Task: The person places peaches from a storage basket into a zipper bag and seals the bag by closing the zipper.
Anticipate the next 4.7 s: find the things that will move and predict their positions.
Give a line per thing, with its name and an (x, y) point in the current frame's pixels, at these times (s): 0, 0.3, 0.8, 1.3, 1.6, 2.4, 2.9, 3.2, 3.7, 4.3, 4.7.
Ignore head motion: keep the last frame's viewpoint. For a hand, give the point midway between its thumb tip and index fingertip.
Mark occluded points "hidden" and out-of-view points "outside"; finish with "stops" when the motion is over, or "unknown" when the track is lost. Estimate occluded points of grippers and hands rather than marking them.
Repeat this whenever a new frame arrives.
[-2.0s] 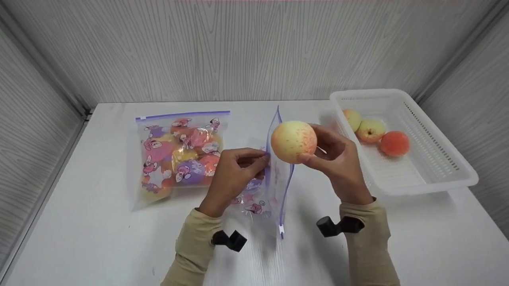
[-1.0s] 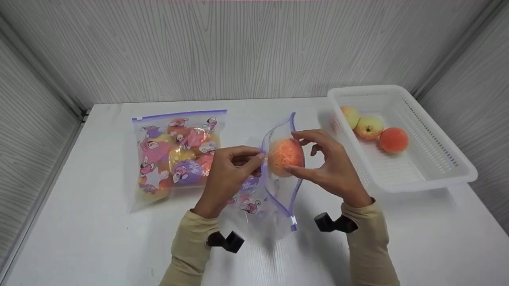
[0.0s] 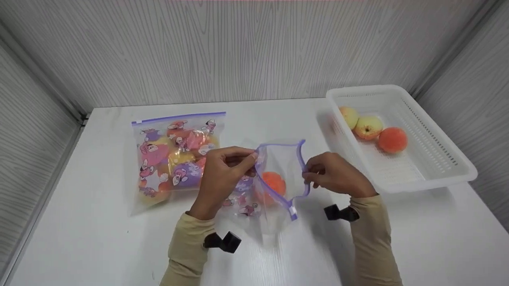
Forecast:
clear printed zipper bag with purple seal: (270, 184) (273, 178) (279, 176) stops
red-orange peach: (392, 140) (392, 140) (392, 140) (392, 140) (392, 140) (391, 140) (391, 152) (389, 148) (370, 114) (349, 121) (342, 127)
right hand: (300, 174) (310, 158) (315, 153) (348, 139) (398, 105) (388, 131) (384, 142) (385, 139) (368, 109) (350, 119) (343, 124)

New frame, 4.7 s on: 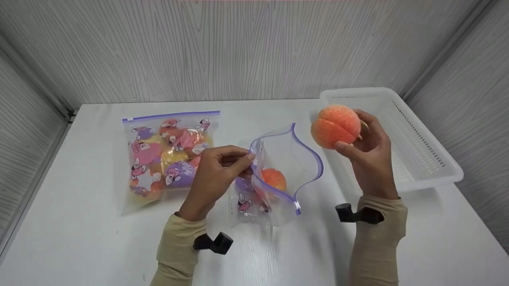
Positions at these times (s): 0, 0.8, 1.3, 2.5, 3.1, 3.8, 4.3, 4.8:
clear printed zipper bag with purple seal: (276, 176) (275, 178) (272, 185) stops
red-orange peach: (336, 127) (261, 178) stops
pale yellow peach with red speckles: (363, 129) (363, 129) hidden (358, 130) (364, 139) (366, 146) (390, 114) (357, 126)
right hand: (337, 125) (323, 135) (343, 126) (361, 123) (366, 128) (362, 140) (389, 112) (359, 126)

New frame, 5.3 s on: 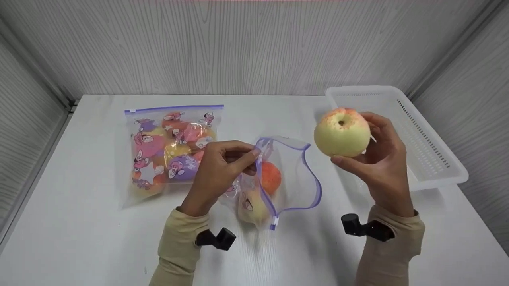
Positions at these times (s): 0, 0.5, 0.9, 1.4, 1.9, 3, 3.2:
pale yellow peach with red speckles: (342, 133) (314, 154) (281, 191) stops
right hand: (340, 135) (311, 155) (316, 148) (310, 185) (311, 171) (395, 96) (382, 83)

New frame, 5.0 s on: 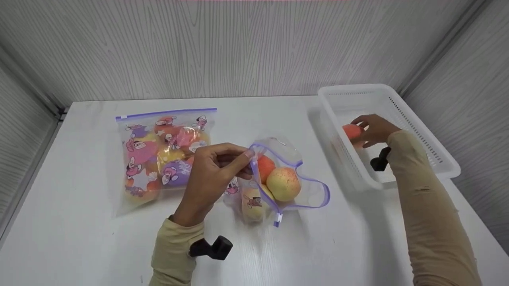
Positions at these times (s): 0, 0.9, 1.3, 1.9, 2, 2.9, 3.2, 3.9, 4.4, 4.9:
clear printed zipper bag with purple seal: (276, 183) (274, 185) (269, 184) (269, 184) (269, 183) (266, 182) (265, 180) (269, 170) (269, 165) (280, 166)
yellow and red peach: (353, 135) (341, 143) (296, 182) (285, 181) (284, 181) (276, 189) (276, 189) hidden hidden hidden
left hand: (249, 151) (250, 153) (249, 151) (249, 152) (249, 152) (249, 147) (247, 144) (240, 142) (229, 141) (249, 121)
right hand: (346, 130) (344, 143) (294, 182) (280, 182) (279, 181) (273, 213) (272, 203) (300, 159) (307, 142) (323, 138)

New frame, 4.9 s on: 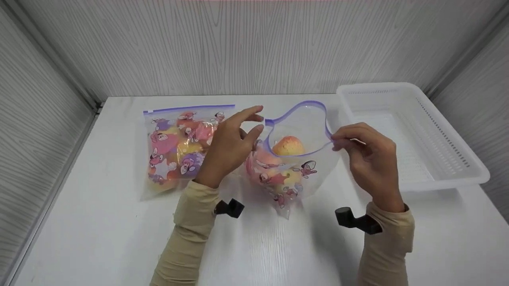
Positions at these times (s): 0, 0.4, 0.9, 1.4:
left hand: (261, 117) (257, 126) (225, 131) (221, 133)
right hand: (333, 135) (347, 129) (362, 125) (356, 133)

